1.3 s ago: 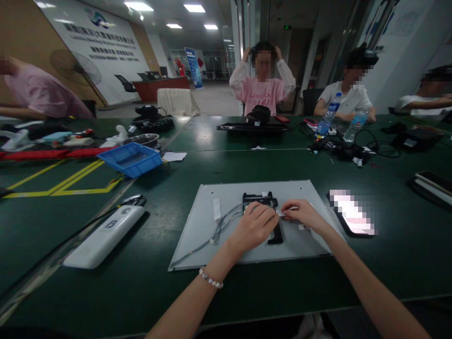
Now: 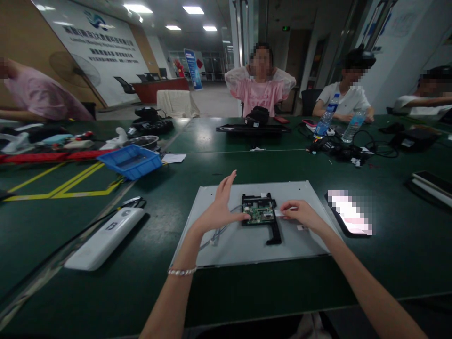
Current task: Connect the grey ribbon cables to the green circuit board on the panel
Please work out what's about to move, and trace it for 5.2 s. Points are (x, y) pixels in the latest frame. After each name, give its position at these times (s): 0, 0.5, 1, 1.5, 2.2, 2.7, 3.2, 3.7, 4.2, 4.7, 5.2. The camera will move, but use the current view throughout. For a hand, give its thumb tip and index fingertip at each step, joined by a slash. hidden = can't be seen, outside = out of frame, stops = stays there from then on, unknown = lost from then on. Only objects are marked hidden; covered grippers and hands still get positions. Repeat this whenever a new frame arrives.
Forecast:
left hand: (249, 216)/(237, 175) (239, 202)/(237, 181) (234, 190)/(221, 167) (259, 207)/(263, 201) (273, 221)/(279, 214) (274, 221)/(279, 215) (263, 197)/(263, 197) (263, 189)/(263, 191) (258, 187)/(258, 186) (229, 198)/(231, 190) (213, 207)/(222, 199)

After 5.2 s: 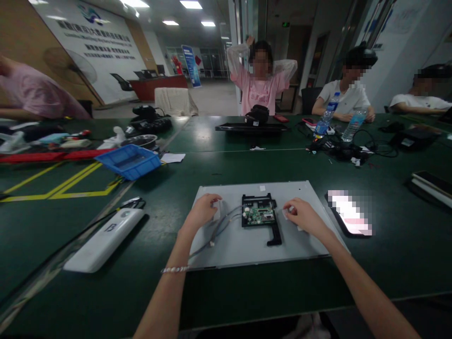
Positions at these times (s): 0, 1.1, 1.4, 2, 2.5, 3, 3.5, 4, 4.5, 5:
long white tape strip: (221, 209) (221, 216) (221, 219) (221, 218) (224, 222) (223, 223) (228, 225) (219, 218) (211, 210) (210, 211)
left hand: (213, 209)/(222, 200) (215, 205)/(220, 201) (216, 209)/(223, 204) (217, 206)/(221, 203) (213, 212)/(222, 208) (213, 212)/(218, 204) (224, 231)/(227, 228) (237, 232)/(235, 222) (214, 224)/(219, 225) (261, 191)/(262, 189)
right hand: (287, 213)/(284, 211) (287, 215)/(283, 211) (287, 215)/(283, 211) (287, 214)/(283, 209) (239, 234)/(226, 228) (235, 239)/(232, 238) (233, 236)/(233, 237) (271, 216)/(263, 215) (288, 217)/(282, 211) (272, 237)/(262, 221)

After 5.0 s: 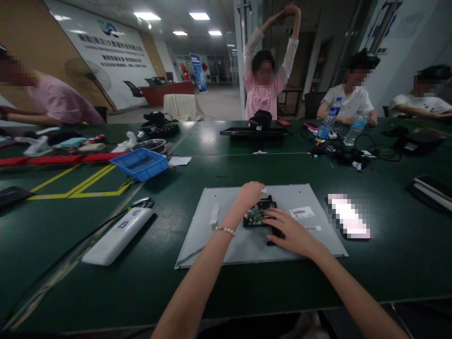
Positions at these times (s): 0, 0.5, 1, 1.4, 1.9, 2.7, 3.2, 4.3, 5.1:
small white tape piece: (264, 190) (269, 191) (273, 193) (273, 193) (274, 193) (263, 198) stops
left hand: (262, 193)/(263, 191) (270, 186)/(270, 188) (258, 205)/(258, 188) (246, 230)/(248, 195) stops
right hand: (271, 237)/(263, 222) (270, 238)/(261, 223) (269, 238)/(260, 223) (278, 209)/(272, 200) (278, 193)/(275, 194) (265, 200)/(264, 202) (282, 200)/(278, 196) (266, 200)/(266, 202) (288, 215)/(288, 213)

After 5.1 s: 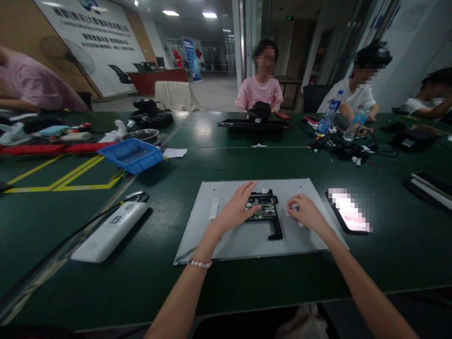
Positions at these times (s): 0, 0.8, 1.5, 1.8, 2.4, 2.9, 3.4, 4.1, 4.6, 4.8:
long white tape strip: (214, 208) (214, 208) (214, 208) (214, 208) (214, 208) (214, 208) (215, 204) (229, 220) stops
short white tape piece: (287, 210) (279, 209) (278, 208) (278, 208) (278, 208) (279, 208) (280, 210) stops
left hand: (258, 206)/(257, 184) (268, 214)/(278, 207) (274, 218)/(280, 214) (274, 221)/(280, 218) (275, 222)/(281, 216) (265, 207)/(274, 200) (214, 206)/(221, 197) (224, 209)/(225, 210) (227, 225)/(232, 216) (228, 229)/(230, 216)
right hand: (289, 210)/(288, 208) (285, 209)/(281, 197) (283, 211)/(277, 207) (282, 211)/(276, 207) (284, 210)/(279, 208) (286, 207)/(281, 206) (286, 209)/(280, 207) (255, 226)/(244, 211) (237, 255)/(230, 237) (235, 257)/(230, 237)

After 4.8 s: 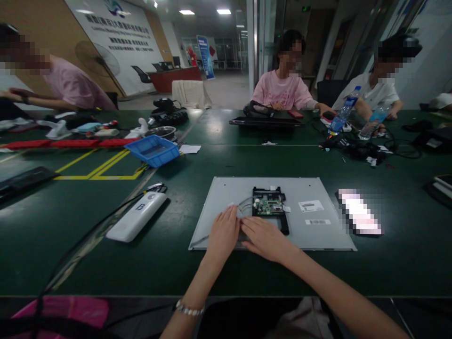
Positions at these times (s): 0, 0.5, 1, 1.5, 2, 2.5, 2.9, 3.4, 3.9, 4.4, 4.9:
long white tape strip: (239, 215) (237, 214) (236, 213) (238, 213) (238, 211) (233, 206) (226, 203) (225, 200) stops
small white tape piece: (273, 188) (273, 188) (273, 188) (273, 188) (273, 188) (273, 188) (273, 188) (274, 188) (277, 188) (281, 188) (284, 189)
left hand: (237, 220)/(239, 208) (237, 216)/(238, 209) (237, 215)/(236, 207) (230, 207)/(230, 199) (231, 203)/(233, 197) (226, 196)/(231, 197) (225, 193)/(229, 189) (273, 190)/(273, 190) (273, 185)/(272, 188) (286, 189)/(285, 191) (264, 204)/(260, 179)
right hand: (243, 245)/(238, 227) (243, 259)/(240, 230) (244, 260)/(242, 232) (283, 207)/(278, 197) (292, 206)/(288, 201) (291, 206)/(290, 206) (296, 202)/(294, 199) (297, 200)/(294, 198) (297, 201)/(293, 200) (298, 200)/(294, 197) (291, 194)/(288, 190)

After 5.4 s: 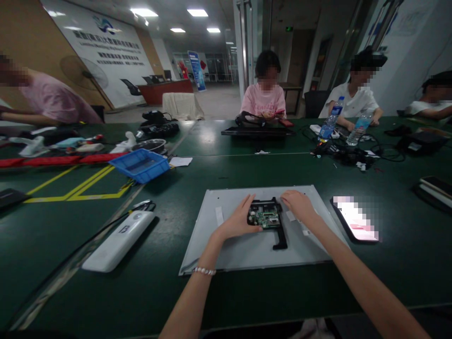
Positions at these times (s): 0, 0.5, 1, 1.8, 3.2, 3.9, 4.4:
small white tape piece: (280, 198) (268, 199) (268, 198) (267, 199) hidden hidden hidden
right hand: (284, 199)/(282, 203) (271, 201)/(268, 203) (271, 201)/(267, 202) (270, 201)/(266, 201) (294, 215)/(290, 212) (292, 211)/(289, 211) (289, 214)/(284, 211)

